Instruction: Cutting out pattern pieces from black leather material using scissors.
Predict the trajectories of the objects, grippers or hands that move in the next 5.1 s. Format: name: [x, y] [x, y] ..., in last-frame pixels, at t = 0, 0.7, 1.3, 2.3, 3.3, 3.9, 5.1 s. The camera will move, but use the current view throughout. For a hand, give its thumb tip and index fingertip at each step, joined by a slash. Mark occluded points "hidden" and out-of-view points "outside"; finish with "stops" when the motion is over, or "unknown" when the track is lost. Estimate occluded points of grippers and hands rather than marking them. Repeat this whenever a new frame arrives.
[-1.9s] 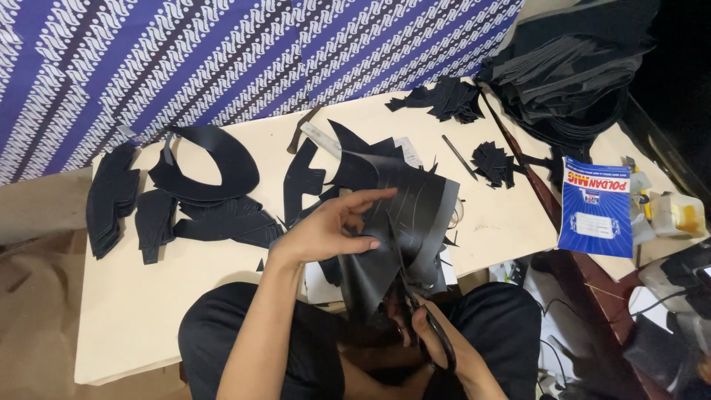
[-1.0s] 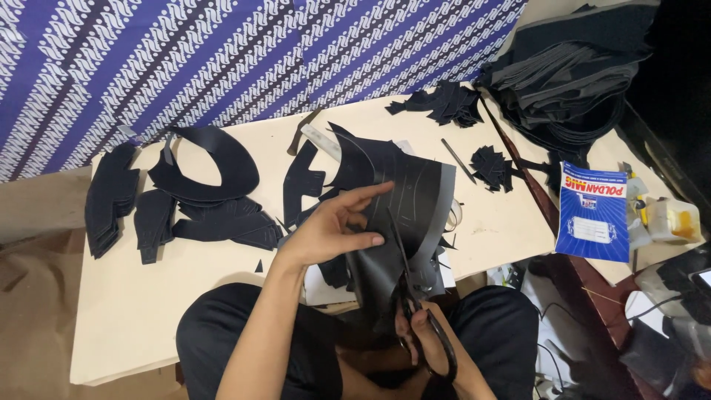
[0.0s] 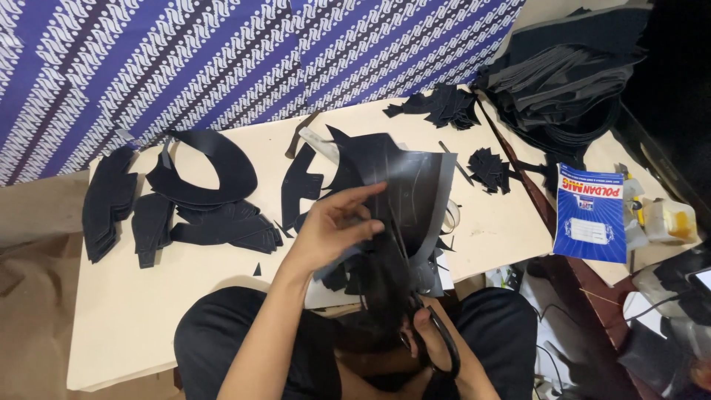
large black-handled scissors: [411, 289] [415, 284] [409, 279] [404, 265] [407, 263] [405, 250] [393, 280]
black leather sheet: [383, 228] [390, 222] [385, 223] [380, 232] [381, 245] [379, 247] [336, 265]
left hand: [380, 226]/[384, 188] [391, 231]/[389, 181] [384, 217]/[380, 174] [386, 227]/[379, 165] [391, 217]/[386, 170] [393, 220]/[390, 174] [366, 237]/[355, 253]
right hand: [421, 308]/[407, 339] [409, 304]/[404, 323] [401, 304]/[390, 300] [395, 290]/[388, 298] [395, 278]/[399, 295] [393, 258]/[399, 279] [395, 302]/[384, 302]

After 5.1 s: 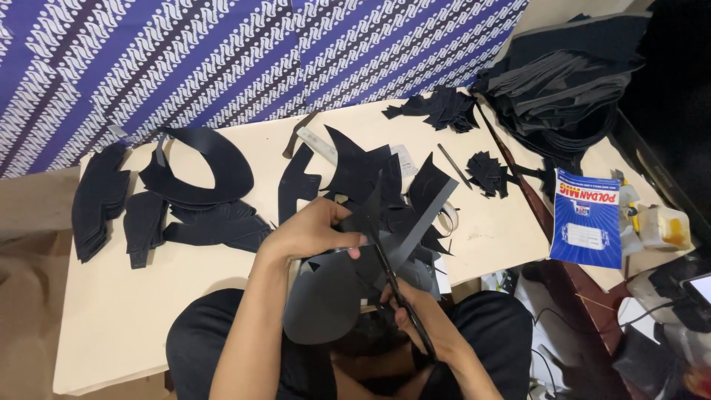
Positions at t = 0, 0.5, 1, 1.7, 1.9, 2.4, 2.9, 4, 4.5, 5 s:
large black-handled scissors: [393, 283] [399, 285] [398, 282] [397, 277] [397, 276] [400, 278] [408, 274] [441, 214] [429, 222] [389, 293]
black leather sheet: [337, 267] [339, 266] [337, 263] [340, 265] [341, 265] [343, 264] [345, 267] [393, 253] [394, 237] [374, 222]
left hand: [367, 239]/[356, 255] [366, 254]/[367, 244] [371, 229]/[355, 249] [374, 235]/[375, 247] [375, 235]/[375, 247] [375, 232]/[375, 245] [385, 225]/[354, 242] [390, 233]/[397, 198] [380, 224]/[382, 189] [369, 228]/[372, 182]
right hand: [396, 306]/[384, 305] [408, 306]/[387, 313] [404, 307]/[383, 307] [400, 304]/[386, 305] [400, 303]/[398, 311] [401, 304]/[416, 313] [399, 295]/[414, 305] [396, 230]/[413, 230] [410, 250]/[414, 235] [387, 318]/[370, 309]

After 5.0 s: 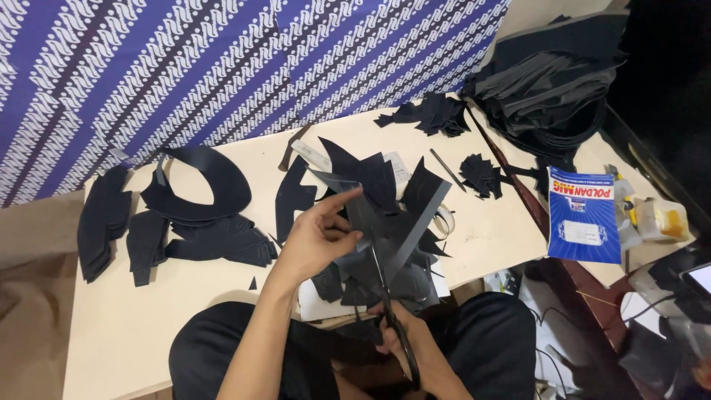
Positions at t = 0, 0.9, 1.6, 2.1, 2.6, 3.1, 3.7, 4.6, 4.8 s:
left hand: [360, 234]/[361, 189] [370, 243]/[375, 197] [365, 237]/[367, 193] [372, 246]/[377, 202] [366, 238]/[368, 195] [373, 246]/[375, 202] [369, 241]/[368, 195] [364, 232]/[357, 183] [371, 241]/[366, 189]
right hand: [384, 323]/[368, 315] [386, 323]/[374, 325] [378, 325]/[387, 342] [388, 316]/[389, 335] [384, 325]/[390, 344] [390, 314]/[392, 338] [389, 317]/[388, 337] [386, 320]/[395, 339] [392, 310]/[386, 327]

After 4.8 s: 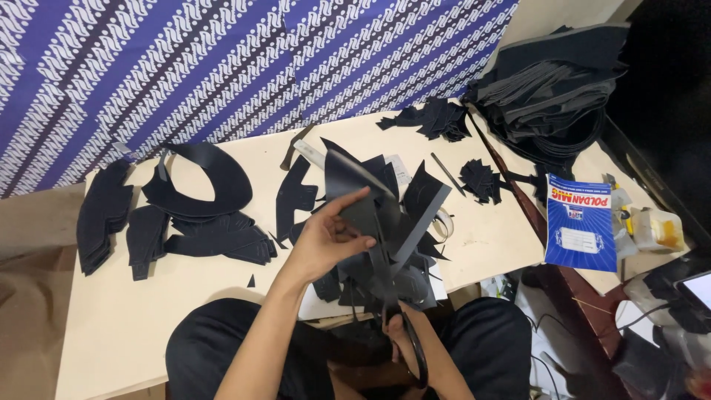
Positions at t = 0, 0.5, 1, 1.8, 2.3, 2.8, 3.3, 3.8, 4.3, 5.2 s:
left hand: [373, 243]/[369, 192] [375, 243]/[371, 191] [384, 253]/[379, 194] [363, 239]/[365, 187] [369, 247]/[370, 190] [372, 249]/[371, 192] [378, 256]/[378, 198] [380, 259]/[379, 197] [374, 245]/[375, 198] [362, 230]/[362, 184]
right hand: [391, 312]/[384, 330] [386, 313]/[391, 334] [394, 302]/[382, 287] [394, 323]/[394, 338] [394, 325]/[387, 340] [391, 320]/[390, 340] [388, 317]/[379, 304] [386, 307]/[388, 328] [388, 312]/[374, 319] [391, 321]/[383, 332]

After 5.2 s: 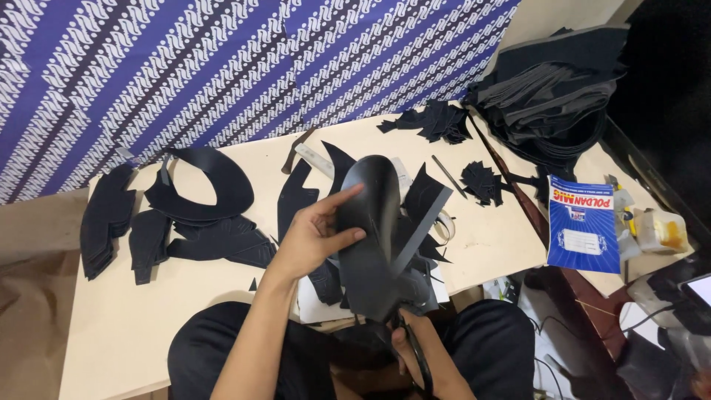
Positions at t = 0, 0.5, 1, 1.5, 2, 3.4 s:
large black-handled scissors: [399, 311] [403, 313] [402, 311] [403, 318] [404, 317] [412, 331]
black leather sheet: [369, 233] [378, 241] [375, 242] [374, 255] [376, 255] [379, 267]
left hand: [362, 233]/[362, 188] [371, 246]/[370, 199] [373, 248]/[371, 200] [370, 246]/[370, 199] [374, 251]/[371, 200] [363, 240]/[364, 215]
right hand: [393, 325]/[384, 336] [396, 320]/[370, 294] [391, 320]/[388, 338] [396, 328]/[369, 324] [397, 323]/[381, 339] [399, 330]/[378, 345]

